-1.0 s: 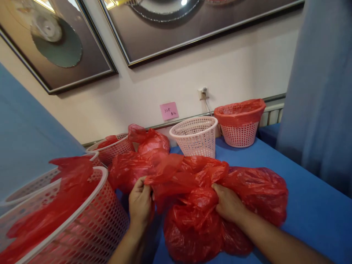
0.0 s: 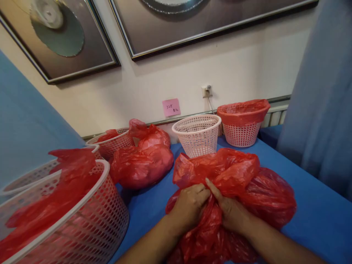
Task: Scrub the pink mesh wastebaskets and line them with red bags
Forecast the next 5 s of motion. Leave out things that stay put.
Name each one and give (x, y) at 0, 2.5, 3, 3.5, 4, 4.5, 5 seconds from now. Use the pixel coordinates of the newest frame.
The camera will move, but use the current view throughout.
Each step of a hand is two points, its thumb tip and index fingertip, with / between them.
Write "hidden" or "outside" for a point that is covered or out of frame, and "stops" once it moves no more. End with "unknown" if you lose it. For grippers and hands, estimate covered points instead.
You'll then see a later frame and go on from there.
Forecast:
bunch of red plastic bags: (225, 202) (218, 202) (223, 191) (228, 181) (232, 173) (226, 172) (224, 172)
red plastic liner bag: (243, 112) (243, 112) (243, 112) (243, 112) (243, 112) (234, 104) (251, 107)
pink mesh wastebasket: (242, 131) (242, 131) (242, 131) (242, 131) (242, 131) (245, 125) (251, 127)
left hand: (208, 198)/(213, 202) (208, 200)/(211, 192) (192, 196)/(194, 193) (190, 171)/(190, 162) (244, 121)/(251, 100) (245, 113)/(253, 107) (259, 95)/(254, 104)
right hand: (213, 212)/(206, 181) (215, 191)/(214, 194) unknown

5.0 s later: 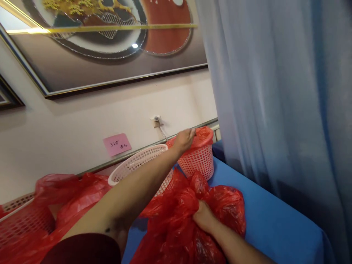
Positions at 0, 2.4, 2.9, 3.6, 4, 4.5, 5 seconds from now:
bunch of red plastic bags: (187, 220) (194, 209) (191, 212) (187, 219) (187, 219) (187, 217) (188, 213)
red plastic liner bag: (196, 138) (202, 133) (205, 138) (200, 136) (198, 138) (196, 135) (195, 128)
pink mesh wastebasket: (196, 161) (208, 157) (213, 157) (208, 158) (206, 159) stops
left hand: (195, 130)/(196, 136) (202, 117)/(204, 122) (213, 121)/(209, 125) (187, 150)/(190, 148) (179, 149)/(179, 146) (174, 136)/(177, 137) (177, 118)/(177, 121)

